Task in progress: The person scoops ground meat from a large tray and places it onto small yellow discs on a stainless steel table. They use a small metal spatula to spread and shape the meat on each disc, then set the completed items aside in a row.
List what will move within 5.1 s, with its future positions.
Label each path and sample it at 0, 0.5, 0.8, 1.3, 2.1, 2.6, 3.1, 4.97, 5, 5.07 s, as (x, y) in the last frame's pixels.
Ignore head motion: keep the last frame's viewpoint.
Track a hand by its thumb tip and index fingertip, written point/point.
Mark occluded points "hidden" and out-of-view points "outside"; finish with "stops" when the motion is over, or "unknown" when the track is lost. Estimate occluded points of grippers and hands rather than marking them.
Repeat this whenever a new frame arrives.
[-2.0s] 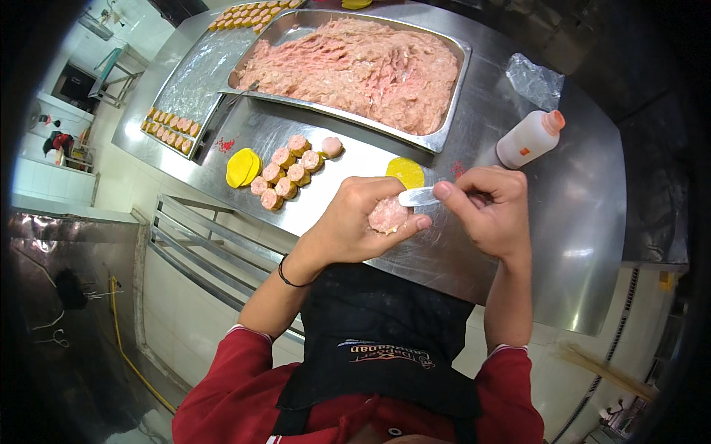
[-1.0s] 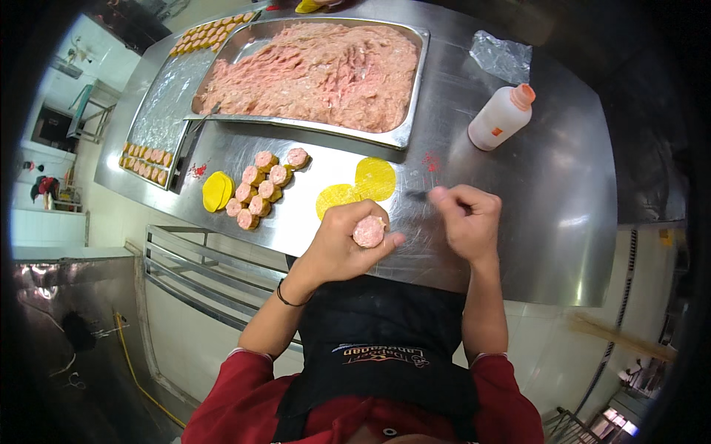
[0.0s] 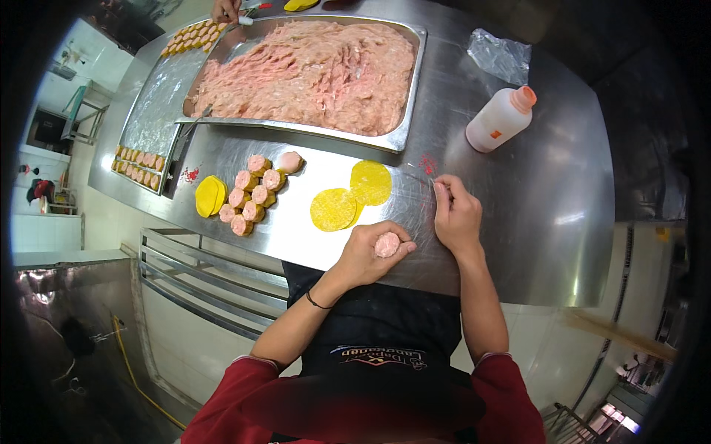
small metal spatula: (422, 175) (395, 207) (393, 211) (427, 183) (428, 183) stops
meat dumpling in yellow wrapper: (387, 245) (363, 214) (365, 215) (344, 207) (272, 145) (273, 151) hidden (274, 149) stops
left hand: (410, 249)/(406, 238) (399, 220)/(383, 212) (398, 221)/(384, 211) (365, 221)/(360, 196) (276, 154)/(270, 138) (278, 161)/(276, 140) (294, 174)/(297, 153) (379, 193)/(377, 186) (376, 191)/(374, 185) (364, 187)/(363, 183)
right hand: (437, 186)/(437, 182) (420, 215)/(418, 211) (419, 218)/(420, 214) (442, 196)/(443, 192) (442, 194)/(441, 189) stops

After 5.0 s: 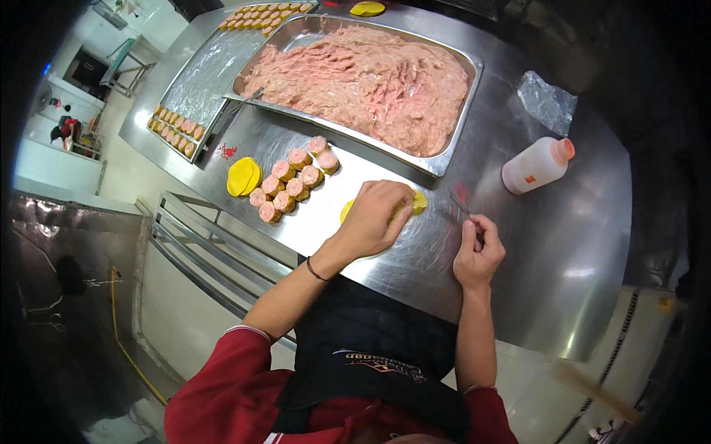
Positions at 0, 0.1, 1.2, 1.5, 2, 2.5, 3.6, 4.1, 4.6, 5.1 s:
small metal spatula: (461, 206) (461, 209) (438, 108) (411, 115) (411, 109) (411, 103) (392, 178) (387, 194) (395, 188) (413, 81)
yellow wrapper disc: (417, 201) (408, 203) (349, 241) (352, 243) (353, 245) (352, 246) (367, 181) (359, 178) (370, 181) (367, 174)
left hand: (407, 209)/(406, 203) (397, 203)/(396, 199) (358, 235)/(356, 231) (364, 240)/(360, 235) (365, 240)/(361, 235) (363, 240)/(359, 235) (331, 172)/(364, 159) (328, 171)/(355, 155) (335, 174)/(365, 159) (331, 162)/(364, 149)
right hand: (467, 223)/(470, 218) (468, 222)/(470, 217) (441, 112)/(445, 112) (419, 119)/(422, 120) (436, 99)/(439, 96) (411, 106)/(415, 105) (398, 178)/(396, 181) (400, 201)/(403, 203) (407, 194)/(403, 202) (430, 105)/(431, 108)

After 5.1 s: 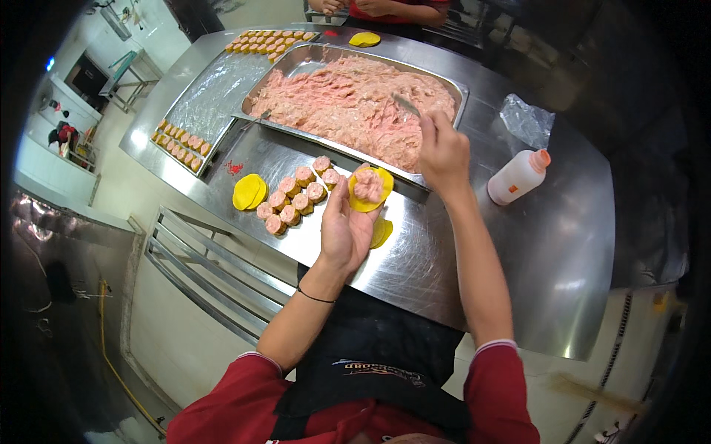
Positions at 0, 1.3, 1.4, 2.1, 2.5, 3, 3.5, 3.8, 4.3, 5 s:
small metal spatula: (408, 107) (383, 175) (383, 173) (406, 152) (393, 175) (396, 202) (417, 210) (413, 207) (437, 193) (435, 196)
yellow wrapper disc: (369, 188) (355, 170) (356, 169) (358, 178) (375, 169) (374, 210) (396, 216) stops
left hand: (338, 177)/(366, 166) (325, 168)/(352, 148) (324, 168)/(352, 146) (321, 169)/(359, 154) (340, 163)/(376, 141) (399, 211)/(393, 196) (420, 241)/(407, 211) (425, 234)/(398, 218) (421, 238)/(417, 204) (428, 237)/(410, 219)
right hand: (423, 128)/(423, 131) (406, 195)/(407, 191) (408, 193)/(409, 189) (431, 166)/(429, 177) (409, 179)/(418, 185) (410, 196)/(425, 206) (427, 204)/(445, 209) (440, 195)/(455, 205) (450, 187)/(460, 198) (452, 190)/(460, 199)

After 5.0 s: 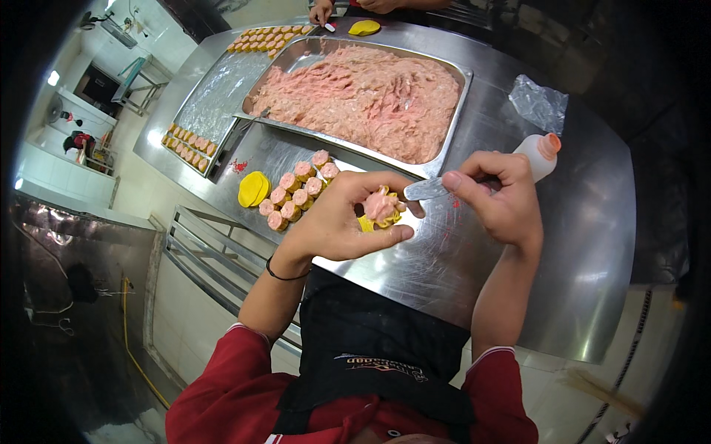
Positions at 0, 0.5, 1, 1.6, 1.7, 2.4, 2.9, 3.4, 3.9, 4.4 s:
small metal spatula: (428, 189) (401, 211) (407, 204) (457, 146) (437, 148) (448, 221) (374, 239) (354, 242) (367, 250) (377, 242)
yellow wrapper disc: (381, 208) (395, 229) (387, 224) (354, 220) (343, 232) (334, 218) (320, 214) (309, 216) (330, 219) (337, 215)
left hand: (419, 234)/(400, 215) (431, 254)/(409, 235) (425, 248)/(403, 230) (381, 217)/(364, 223) (367, 221)/(354, 229) (354, 207)/(345, 220) (339, 203)/(331, 217) (330, 202)/(321, 216) (351, 206)/(339, 219) (357, 204)/(347, 216)
right hand: (446, 182)/(456, 191) (421, 199)/(441, 201) (421, 204)/(447, 201) (468, 162)/(470, 164) (446, 175)/(449, 175) (415, 229)/(421, 242) (374, 247)/(384, 255) (366, 251)/(376, 259) (373, 260)/(384, 263) (377, 255)/(389, 259)

